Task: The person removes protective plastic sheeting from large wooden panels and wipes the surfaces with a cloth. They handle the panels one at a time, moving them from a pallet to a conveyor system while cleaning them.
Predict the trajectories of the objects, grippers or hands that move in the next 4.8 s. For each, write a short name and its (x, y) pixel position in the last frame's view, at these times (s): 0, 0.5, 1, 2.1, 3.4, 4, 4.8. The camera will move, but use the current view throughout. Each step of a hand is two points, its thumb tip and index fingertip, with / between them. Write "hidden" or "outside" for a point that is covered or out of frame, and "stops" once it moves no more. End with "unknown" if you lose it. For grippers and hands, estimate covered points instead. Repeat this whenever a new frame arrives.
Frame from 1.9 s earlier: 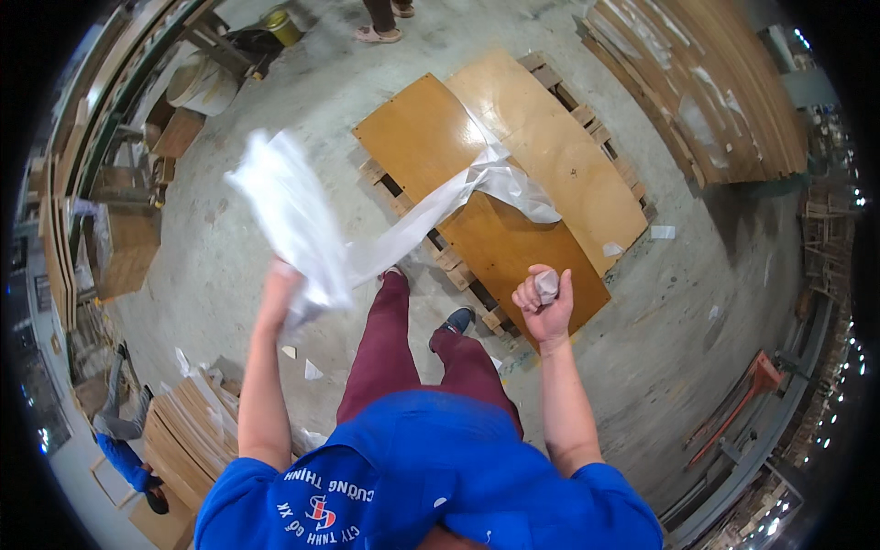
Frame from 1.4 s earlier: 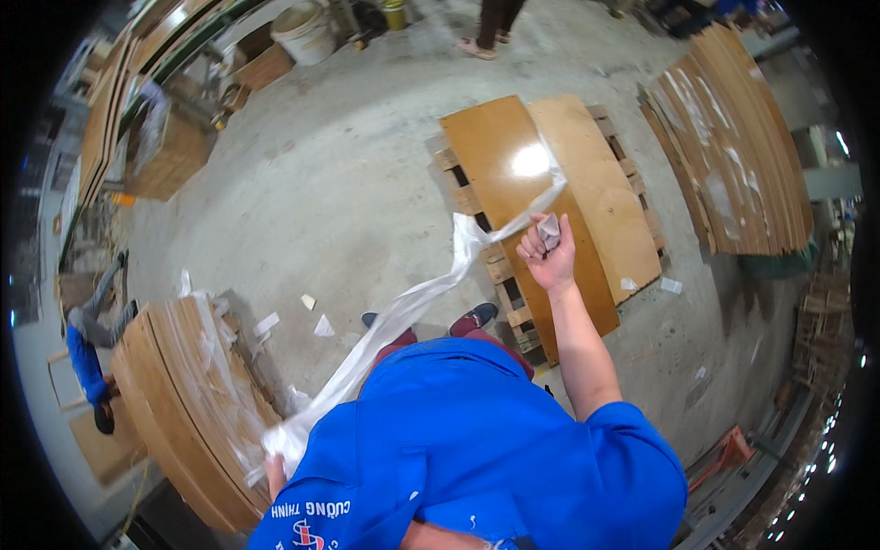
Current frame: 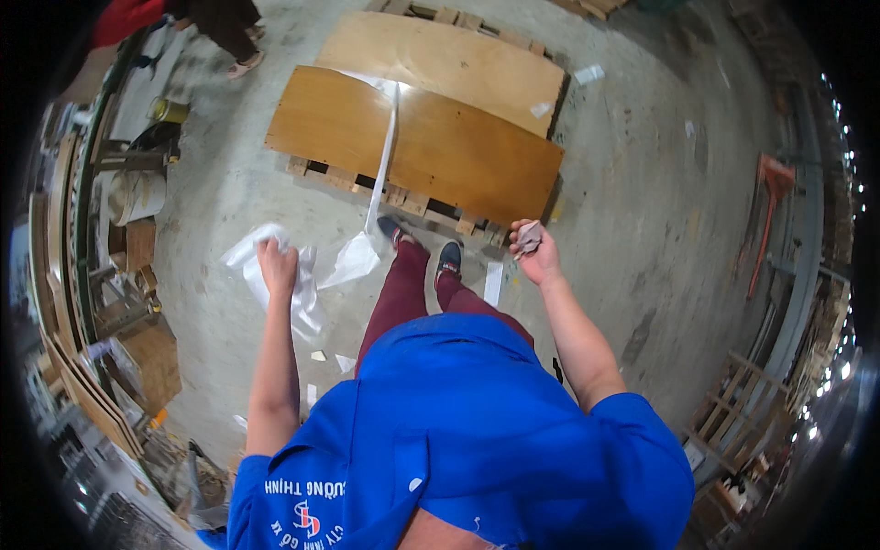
white plastic sheeting: (291, 278) (330, 183) (368, 153) (364, 148) (394, 233) (395, 212) (446, 241)
curved glossy brown wooden panel: (413, 140) (413, 140) (413, 140) (440, 166) (438, 151) (449, 139) (494, 151)
small folded sandpaper piece: (529, 236) (525, 272) (533, 254) (515, 262) (550, 258) (594, 228) (596, 217)
left hand: (288, 246)/(279, 241) (349, 136)/(340, 135) (392, 115)/(367, 107) (396, 124)/(384, 123) (415, 210)/(412, 209) (424, 183)/(417, 182) (486, 239)/(483, 234)
right hand: (537, 222)/(523, 222) (537, 254)/(527, 256) (530, 242)/(534, 240) (511, 255)/(510, 248) (544, 240)/(543, 246) (585, 212)/(581, 220) (587, 201)/(580, 209)

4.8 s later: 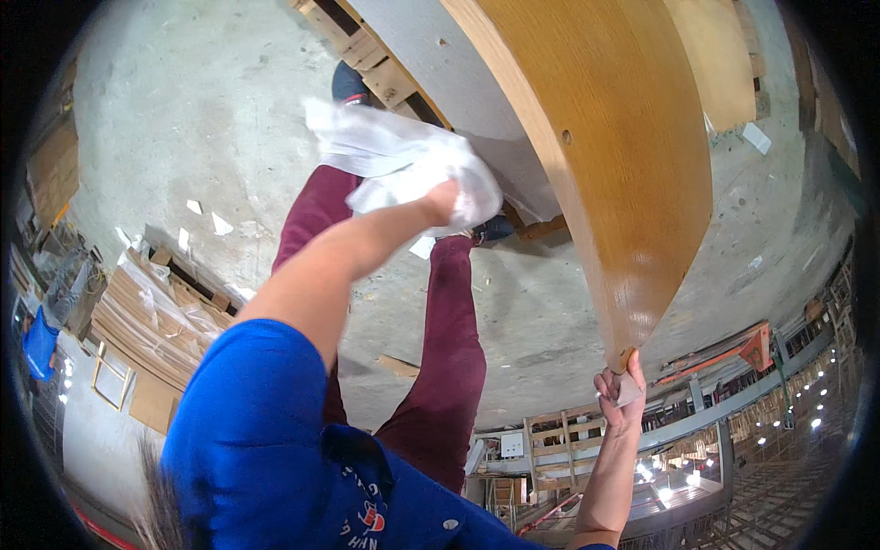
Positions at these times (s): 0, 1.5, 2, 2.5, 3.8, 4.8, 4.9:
white plastic sheeting: (410, 162) (463, 163) (425, 127) (462, 141) (412, 62) (274, 167) (312, 128)
curved glossy brown wooden panel: (619, 137) (616, 162) (632, 158) (624, 167) (606, 93) (544, 25) (553, 32)
small folded sandpaper piece: (626, 389) (615, 387) (628, 401) (623, 394) (625, 403) (586, 353) (601, 358)
left hand: (469, 206)/(472, 190) (552, 177)/(553, 170) (471, 180)/(475, 172) (495, 181)/(505, 174) (428, 22)/(434, 6) (308, 105)/(307, 91) (320, 82)/(318, 69)
right hand: (642, 350)/(624, 348) (629, 349)/(615, 350) (642, 363)/(626, 359) (638, 358)/(618, 352) (641, 365)/(625, 362) (601, 319)/(590, 321) (608, 319)/(597, 321)

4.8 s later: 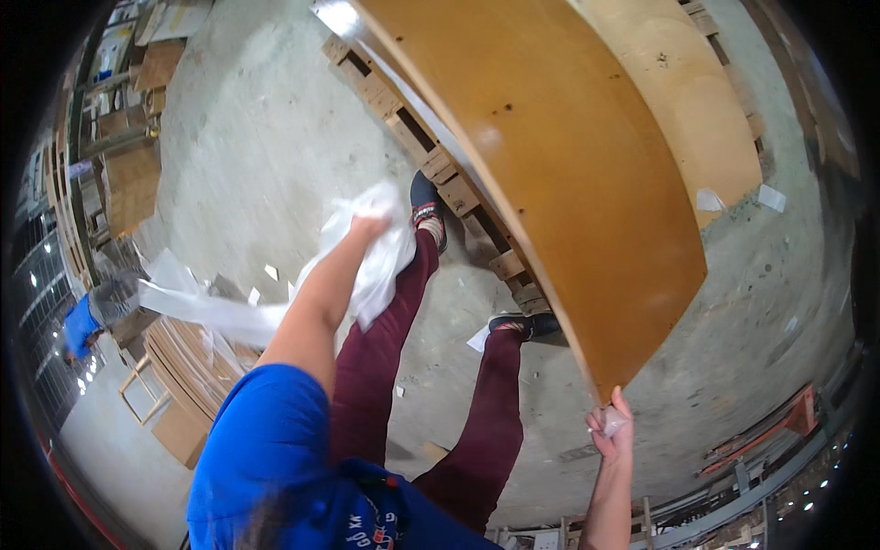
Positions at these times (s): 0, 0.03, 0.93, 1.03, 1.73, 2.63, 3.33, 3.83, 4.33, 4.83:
white plastic sheeting: (364, 254) (398, 228) (398, 215) (388, 210) (343, 245) (380, 327) (326, 311) (294, 405) (168, 445) (97, 372)
curved glossy brown wooden panel: (571, 158) (580, 163) (587, 178) (586, 171) (564, 172) (557, 161) outside stops
small folded sandpaper piece: (612, 422) (624, 426) (614, 426) (613, 425) (581, 402) (573, 353) (569, 417) (491, 480) (238, 438) (110, 337)
left hand: (397, 208)/(396, 196) (407, 190)/(404, 179) (399, 186)/(396, 176) (389, 171)/(387, 159) (325, 277)/(316, 279) (317, 379)/(317, 373) (254, 385)/(267, 385) (286, 449)/(295, 433) (153, 450)/(153, 426) (88, 390)/(86, 382)
right hand: (624, 392)/(616, 395) (631, 392)/(622, 395) (623, 393)/(611, 398) (620, 394)/(608, 399) (587, 372)/(579, 375) (580, 326)/(573, 323) (584, 396)/(569, 384) (502, 461)/(477, 449) (190, 406)/(209, 375) (105, 408)/(110, 386)

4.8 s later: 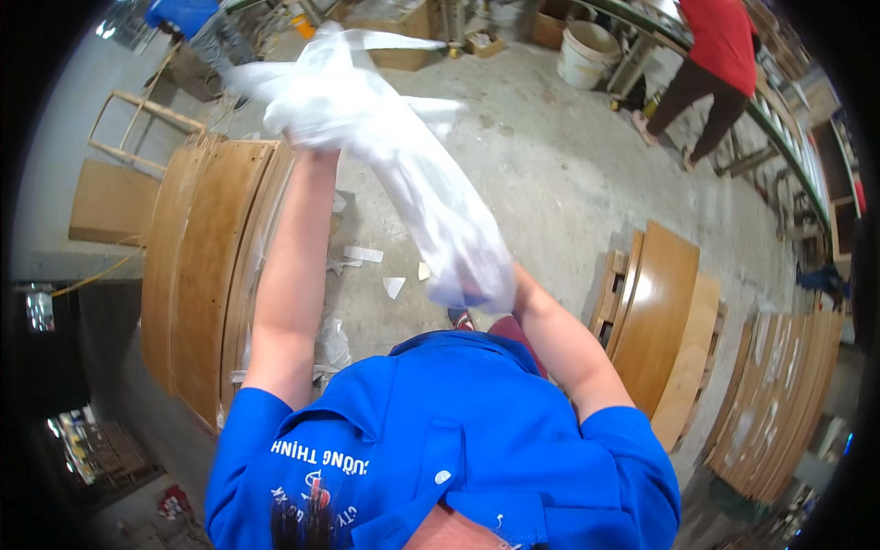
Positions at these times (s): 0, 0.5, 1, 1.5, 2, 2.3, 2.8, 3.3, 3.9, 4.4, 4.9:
white plastic sheeting: (371, 137) (447, 62) (447, 35) (460, 12) outside outside hidden hidden hidden hidden hidden
small folded sandpaper piece: (610, 301) (571, 136) (512, 15) (484, 2) outside outside outside outside outside outside outside
left hand: (302, 98)/(309, 87) (449, 56)/(437, 28) (396, 62)/(397, 61) (444, 31)/(442, 38) outside outside outside outside outside outside outside
right hand: (469, 257)/(443, 224) (543, 72)/(476, 65) outside outside outside outside outside outside outside outside outside

